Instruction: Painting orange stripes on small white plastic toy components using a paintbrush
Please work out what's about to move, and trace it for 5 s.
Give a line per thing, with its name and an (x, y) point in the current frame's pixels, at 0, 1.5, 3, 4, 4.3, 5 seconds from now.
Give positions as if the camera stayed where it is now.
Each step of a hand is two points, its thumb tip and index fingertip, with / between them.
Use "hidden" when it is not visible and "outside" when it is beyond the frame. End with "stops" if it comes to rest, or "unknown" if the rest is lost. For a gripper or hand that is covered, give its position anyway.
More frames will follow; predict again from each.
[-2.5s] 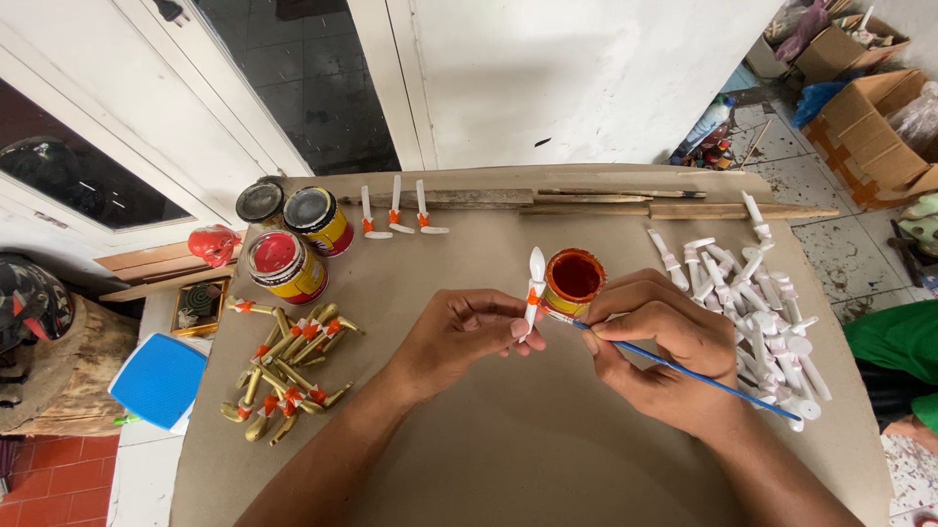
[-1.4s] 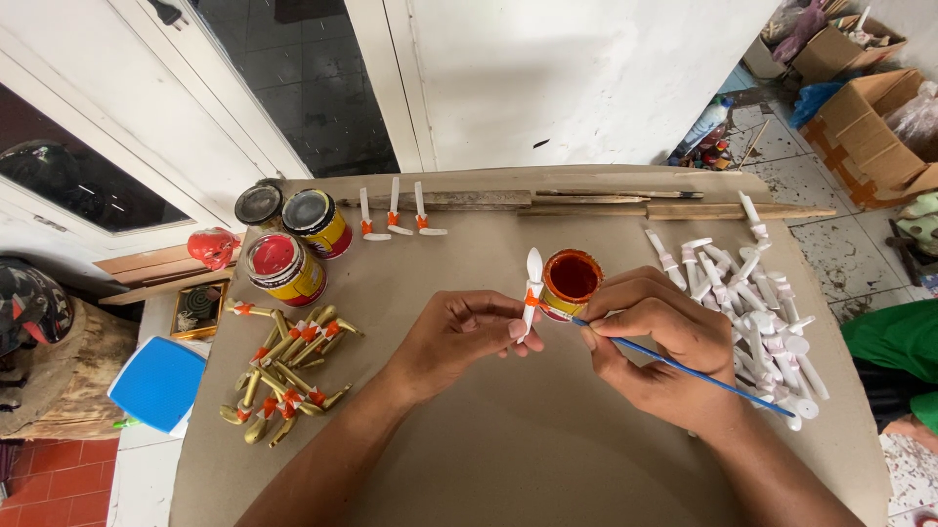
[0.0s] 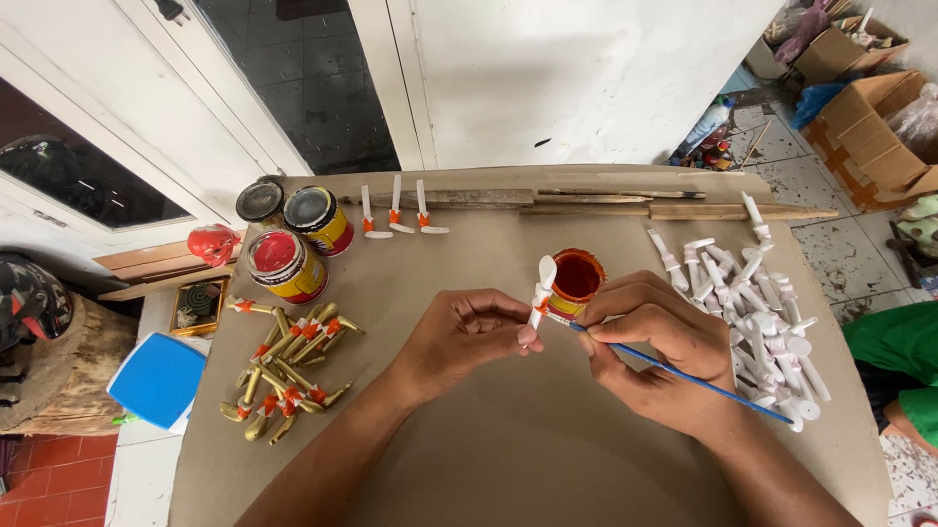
blue paintbrush: (667, 367) (647, 372) (650, 371) (653, 370) (654, 370) (662, 376)
left hand: (534, 335)/(537, 325) (527, 325)/(503, 322) (525, 322)/(509, 319) (524, 321)/(513, 318) stops

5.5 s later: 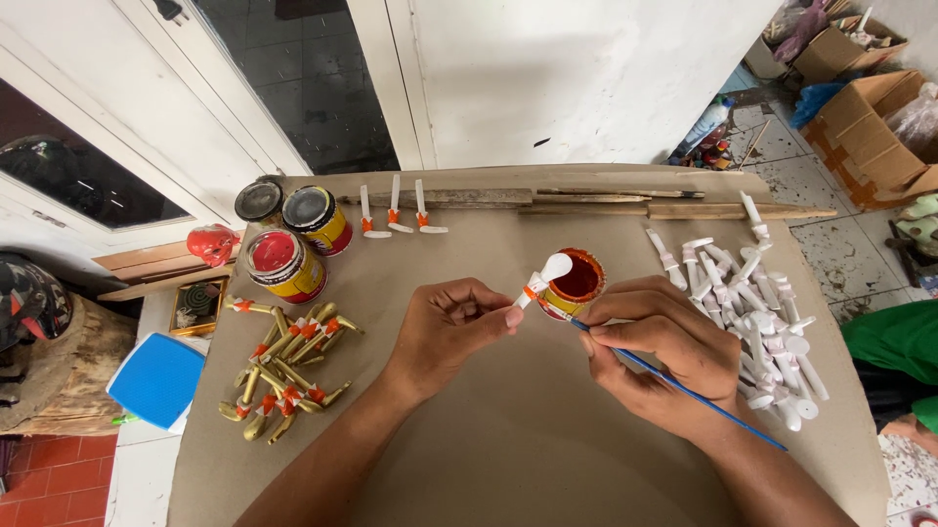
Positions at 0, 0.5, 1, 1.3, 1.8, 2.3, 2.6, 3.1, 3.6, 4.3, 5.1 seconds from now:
blue paintbrush: (661, 375) (656, 372) (664, 379) (657, 374) (665, 371) (663, 365) (657, 370) (646, 376) (640, 373) (637, 377) (636, 379)
right hand: (586, 328)/(601, 334) (583, 327)/(598, 333) (588, 331)/(603, 338) (583, 329)/(598, 336) (586, 336)/(603, 331) (580, 340)/(598, 330) (577, 340)/(595, 333) (569, 337)/(587, 332) (564, 335)/(582, 331) stops

